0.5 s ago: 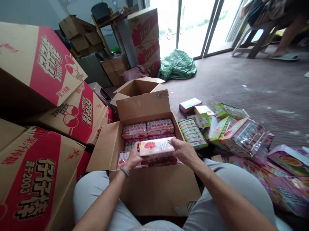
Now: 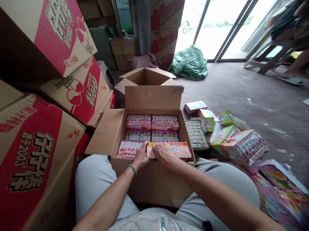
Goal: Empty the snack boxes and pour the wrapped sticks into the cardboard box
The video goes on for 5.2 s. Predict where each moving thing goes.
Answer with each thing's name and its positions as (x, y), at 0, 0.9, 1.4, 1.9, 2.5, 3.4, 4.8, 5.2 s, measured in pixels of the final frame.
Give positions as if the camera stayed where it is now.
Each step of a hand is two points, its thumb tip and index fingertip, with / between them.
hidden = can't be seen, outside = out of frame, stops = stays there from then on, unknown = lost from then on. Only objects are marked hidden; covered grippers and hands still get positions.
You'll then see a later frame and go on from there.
red pomegranate snack box: (169, 151) (229, 117) (272, 142) stops
red pomegranate snack box: (168, 152) (168, 152) (171, 149) (174, 146) (164, 160) (172, 160) (213, 125) (213, 125)
red pomegranate snack box: (129, 150) (129, 150) (129, 150) (129, 150) (129, 150) (129, 150) (139, 151) (162, 148)
left hand: (155, 156)/(151, 144) (206, 121)/(193, 116) unknown
right hand: (157, 151)/(155, 153) (195, 154)/(194, 157) (196, 144)/(195, 148) (196, 140)/(194, 141) (182, 158)/(180, 161) (198, 168)/(195, 170) (183, 134)/(184, 139) (184, 136)/(184, 140)

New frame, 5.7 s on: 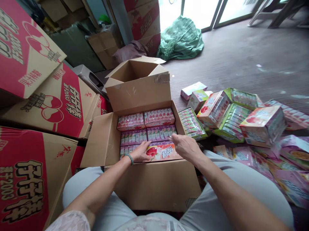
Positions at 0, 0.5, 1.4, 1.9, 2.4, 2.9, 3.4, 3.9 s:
red pomegranate snack box: (163, 152) (165, 153) (164, 153) (163, 148) (205, 110) (242, 115) stops
red pomegranate snack box: (159, 117) (159, 117) (159, 117) (159, 117) (159, 117) (161, 116) (160, 121) (161, 125)
red pomegranate snack box: (131, 121) (131, 121) (131, 121) (131, 121) (131, 121) (131, 121) (131, 121) (127, 131)
left hand: (151, 160)/(152, 141) (148, 162)/(148, 147) (145, 164)/(145, 148) (153, 153)/(160, 141) (195, 109)/(191, 104) (162, 114)/(159, 108) (164, 125)/(159, 116) (150, 131)/(151, 123)
right hand: (175, 139)/(174, 142) (150, 158)/(150, 160) (183, 146)/(183, 153) (171, 136)/(170, 137) (193, 131)/(188, 127) (195, 121)/(190, 120) (182, 122)/(178, 120) (182, 123)/(179, 126)

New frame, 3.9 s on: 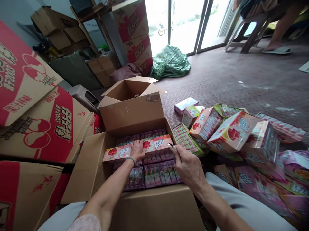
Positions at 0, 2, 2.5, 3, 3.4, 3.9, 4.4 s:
red pomegranate snack box: (155, 145) hidden (290, 168) stops
red pomegranate snack box: (119, 153) (138, 160) (138, 160) (131, 155) (128, 153) (149, 169) (152, 169)
right hand: (173, 148)/(171, 151) (181, 193)/(179, 194) unknown

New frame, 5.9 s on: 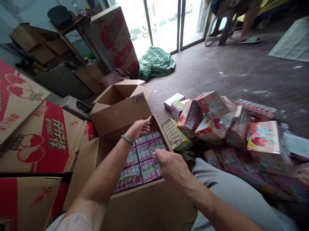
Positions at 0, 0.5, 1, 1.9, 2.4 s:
purple passion fruit snack box: hidden (125, 160) (125, 159) (147, 149) (145, 161)
left hand: (151, 118)/(150, 125) (143, 148)/(140, 150) (144, 142)/(141, 145) (141, 150)/(132, 143) (135, 186)/(129, 167)
right hand: (159, 157)/(158, 161) (160, 154)/(158, 161) (165, 159)/(161, 162) (162, 143)/(162, 147) (137, 164)/(137, 166)

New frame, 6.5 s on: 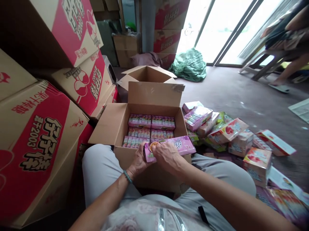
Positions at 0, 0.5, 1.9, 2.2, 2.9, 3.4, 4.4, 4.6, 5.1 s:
purple passion fruit snack box: (170, 148) (165, 148) (218, 117) stops
purple passion fruit snack box: (162, 135) hidden hidden (163, 146) (166, 153) (171, 155) (160, 154) (156, 142) (238, 149)
right hand: (158, 151)/(157, 154) (198, 144)/(195, 146) (195, 118)/(195, 122) (194, 117)/(192, 121) (177, 149)/(175, 152) (159, 156)/(157, 158) (203, 152)/(200, 154) (223, 153)/(218, 155) (230, 122)/(226, 130)

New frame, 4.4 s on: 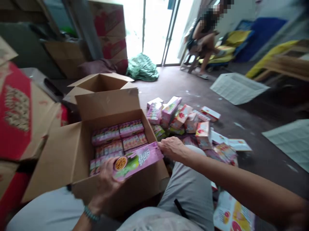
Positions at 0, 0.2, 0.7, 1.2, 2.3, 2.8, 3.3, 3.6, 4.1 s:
purple passion fruit snack box: (137, 161) (128, 151) (192, 130) stops
purple passion fruit snack box: (100, 166) (100, 166) (100, 166) hidden (118, 144) (132, 160) (134, 162) (129, 164) (139, 139)
left hand: (126, 171)/(119, 158) (127, 155)/(119, 146) (152, 113)/(147, 116) unknown
right hand: (164, 147)/(163, 149) (177, 142)/(174, 145) (171, 115)/(172, 122) (149, 120)/(152, 124) (145, 124)/(146, 128) (134, 159)/(133, 162) (121, 169)/(122, 173) (145, 150)/(145, 154) (167, 148)/(165, 151)

